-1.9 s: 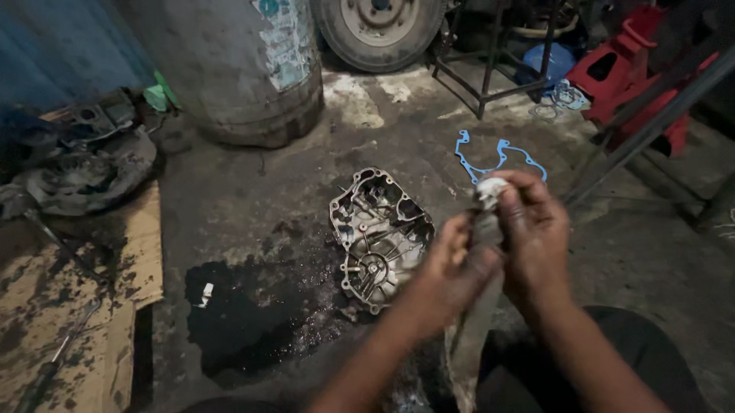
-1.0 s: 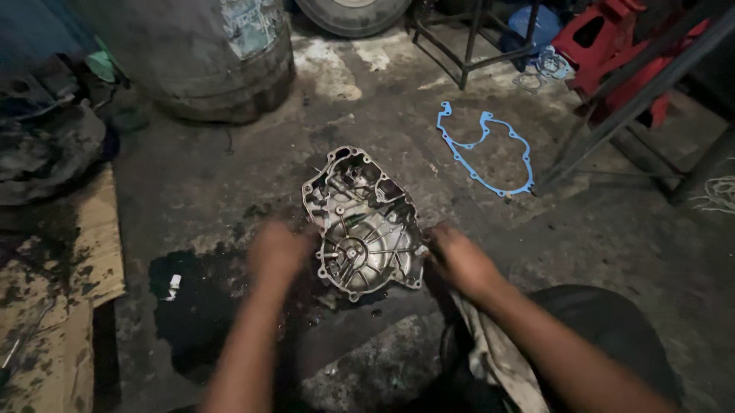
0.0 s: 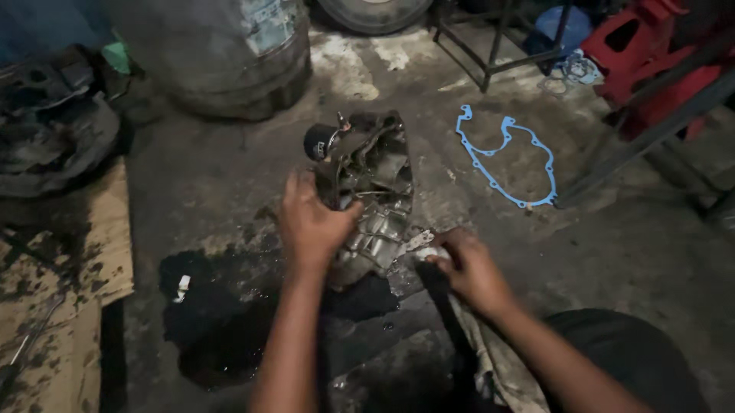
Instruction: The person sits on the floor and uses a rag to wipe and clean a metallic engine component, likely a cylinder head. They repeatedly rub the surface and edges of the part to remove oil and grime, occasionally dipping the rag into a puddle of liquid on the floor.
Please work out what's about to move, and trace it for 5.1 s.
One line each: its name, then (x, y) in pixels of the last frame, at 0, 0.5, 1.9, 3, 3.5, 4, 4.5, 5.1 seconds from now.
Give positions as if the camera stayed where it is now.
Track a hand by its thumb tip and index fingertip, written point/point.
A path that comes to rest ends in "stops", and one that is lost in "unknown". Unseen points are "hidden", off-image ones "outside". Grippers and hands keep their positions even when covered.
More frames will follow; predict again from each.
metal engine cover with black oil filter: (367, 197) (400, 192) (390, 189) (394, 198) (393, 200) (393, 197) (390, 199) (387, 196)
dirty white rag: (494, 356) (460, 356) (430, 342) (418, 349) (421, 344) (421, 340) (418, 349) (425, 346)
left hand: (361, 206)/(315, 174) (392, 217)/(365, 178) (387, 218)/(357, 183) (390, 222)/(362, 188) (387, 221)/(358, 186) (388, 219)/(359, 188) (385, 218)/(356, 188) (384, 213)/(354, 185)
right hand: (433, 261)/(438, 245) (390, 271)/(395, 262) (405, 285)/(397, 269) (387, 296)/(380, 284) (402, 293)/(382, 282) (391, 286)/(384, 274) (391, 294)/(381, 283) (402, 296)/(398, 285)

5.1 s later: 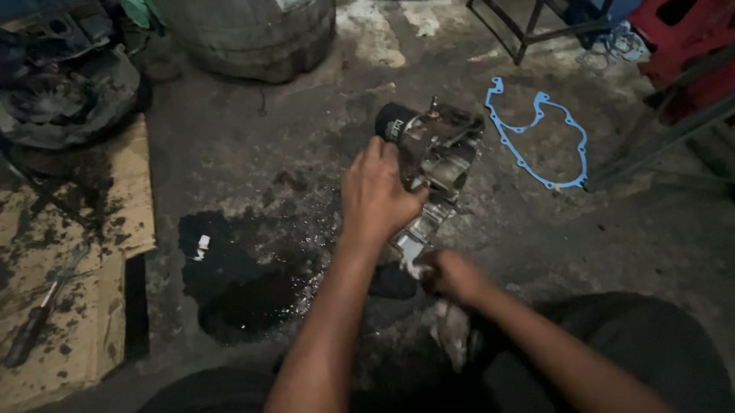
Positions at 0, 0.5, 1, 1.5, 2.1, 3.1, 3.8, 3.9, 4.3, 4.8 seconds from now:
metal engine cover with black oil filter: (436, 170) (440, 171) (439, 171) (435, 171) (434, 175) (440, 173) (438, 178) (438, 173) (393, 197) (368, 200)
dirty white rag: (450, 324) (447, 321) (443, 318) (436, 323) (436, 316) (441, 325) (441, 333) (438, 328) (467, 272) (442, 268)
left hand: (426, 188)/(396, 156) (426, 190)/(397, 156) (425, 193)/(393, 157) (423, 194)/(393, 160) (423, 195)/(394, 161) (428, 192)/(398, 156) (425, 193)/(396, 161) (425, 195)/(395, 158) (365, 207)/(329, 169) (340, 209)/(307, 191)
right hand: (430, 274)/(426, 263) (434, 267)/(422, 249) (419, 262)/(408, 249) (405, 265)/(396, 255) (413, 270)/(407, 263) (424, 279)/(411, 268) (421, 267)/(411, 245) (425, 286)/(412, 268) (484, 204)/(487, 199) (427, 202)/(427, 194)

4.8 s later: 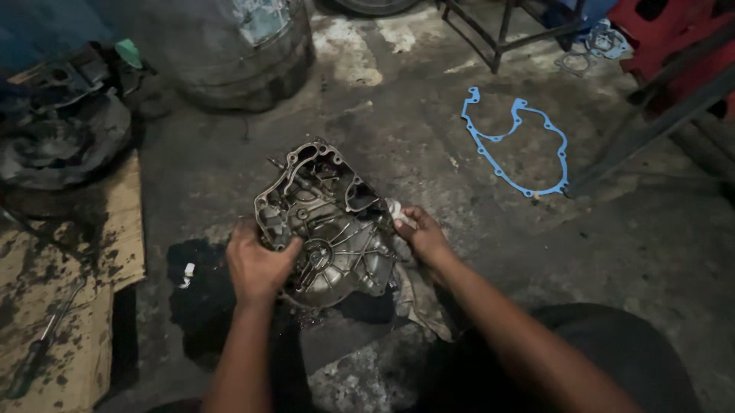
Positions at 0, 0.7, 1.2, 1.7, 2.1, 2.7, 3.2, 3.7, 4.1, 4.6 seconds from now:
metal engine cover with black oil filter: (326, 227) (363, 205) (345, 210) (347, 203) (334, 212) (349, 204) (353, 204) (345, 200) stops
dirty white rag: (415, 287) (411, 289) (423, 278) (504, 234) (430, 306) (432, 291) (435, 293) (437, 290) (441, 297) (443, 297)
left hand: (296, 238)/(265, 222) (337, 250)/(310, 201) (323, 251)/(295, 210) (324, 243)/(296, 203) (308, 259)/(279, 223) (313, 251)/(297, 213) (310, 235)/(297, 196) stops
right hand: (396, 222)/(397, 214) (402, 245)/(398, 233) (433, 214)/(436, 209) (538, 176)/(524, 177) (410, 253)/(412, 241) (367, 275)/(367, 273) (364, 262)/(361, 254) (375, 278)/(379, 281) (370, 274)/(369, 269) (381, 278)/(374, 265)

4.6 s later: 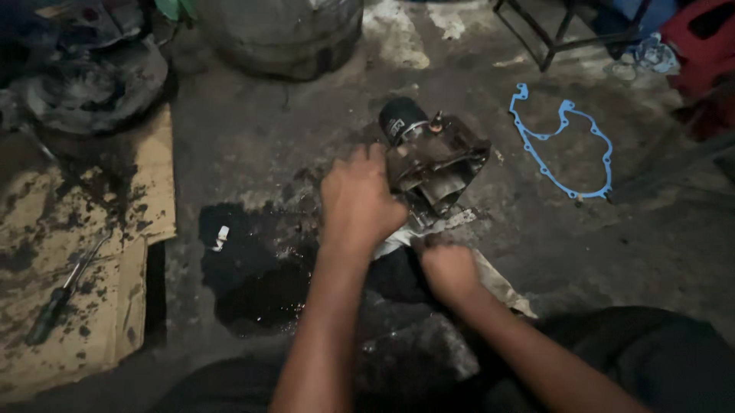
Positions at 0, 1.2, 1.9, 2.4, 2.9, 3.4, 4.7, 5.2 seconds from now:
metal engine cover with black oil filter: (427, 172) (421, 174) (422, 171) (422, 173) (412, 167) (416, 173) (417, 165) (409, 167)
dirty white rag: (491, 282) (470, 258) (535, 340) (466, 338) (428, 332) (430, 345) (379, 318) (388, 281)
left hand: (386, 200)/(376, 160) (383, 201)/(374, 160) (387, 203)/(373, 162) (384, 197)/(372, 162) (383, 193)/(365, 161) (376, 195)/(367, 164) (376, 195)/(364, 162) (376, 196)/(358, 160)
right hand: (428, 258)/(419, 245) (465, 258)/(473, 252) (534, 303)/(545, 316) (442, 287)/(429, 276) (401, 245)/(397, 229) (399, 240)/(394, 227) (373, 232)/(366, 233) (400, 233)/(400, 232)

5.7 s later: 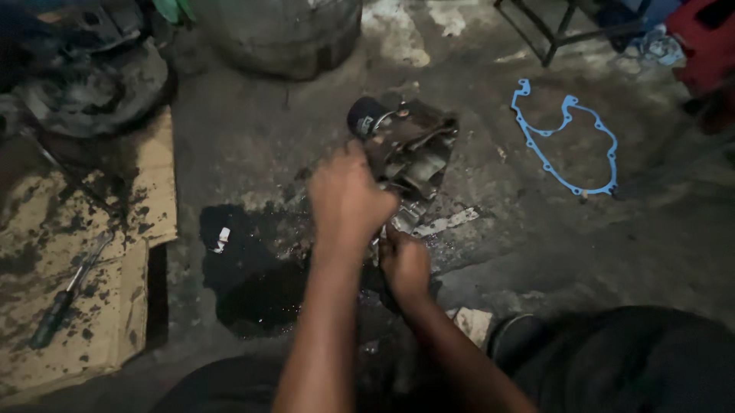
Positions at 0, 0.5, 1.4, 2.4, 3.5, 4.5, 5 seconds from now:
dirty white rag: (386, 264) (412, 279) (391, 246) (395, 291) (405, 317) (402, 323) (448, 318)
left hand: (373, 183)/(359, 153) (382, 188)/(362, 154) (375, 186)/(362, 159) (379, 184)/(359, 157) (384, 195)/(372, 163) (365, 188)/(345, 159) (380, 190)/(361, 155)
right hand: (386, 240)/(387, 226) (428, 230)/(432, 223) (397, 252)/(398, 217) (402, 247)/(397, 217) (409, 262)/(404, 222) (395, 238)/(398, 223) (463, 230)/(463, 216)

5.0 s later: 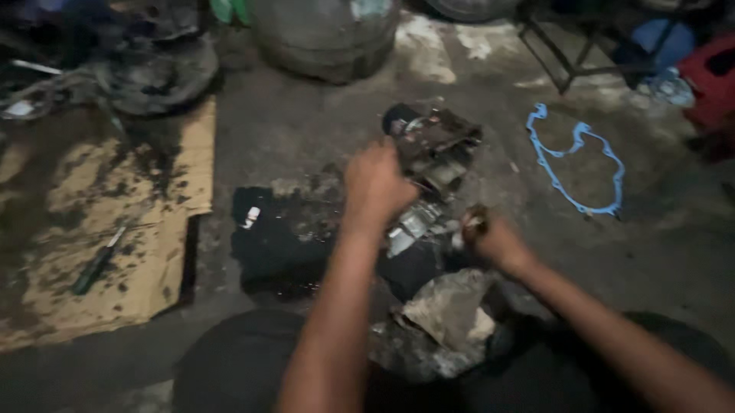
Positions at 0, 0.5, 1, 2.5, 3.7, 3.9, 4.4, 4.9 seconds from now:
metal engine cover with black oil filter: (430, 170) (431, 167) (427, 171) (440, 160) (446, 154) (444, 157) (433, 162) (429, 159)
dirty white rag: (448, 310) (437, 336) (440, 328) (408, 332) (400, 287) (400, 336) (414, 265) (425, 245)
left hand: (402, 181)/(389, 150) (404, 178)/(388, 145) (398, 181)/(384, 147) (406, 178)/(398, 148) (405, 182)/(404, 146) (402, 181)/(399, 149) (409, 177)/(389, 144) (397, 176)/(385, 141)
right hand: (468, 231)/(469, 220) (448, 339)/(444, 337) (431, 263)/(435, 257) (403, 234)/(394, 238) (401, 240)/(391, 234) (394, 245)/(388, 229) (437, 227)/(423, 234) (422, 233)/(426, 236)

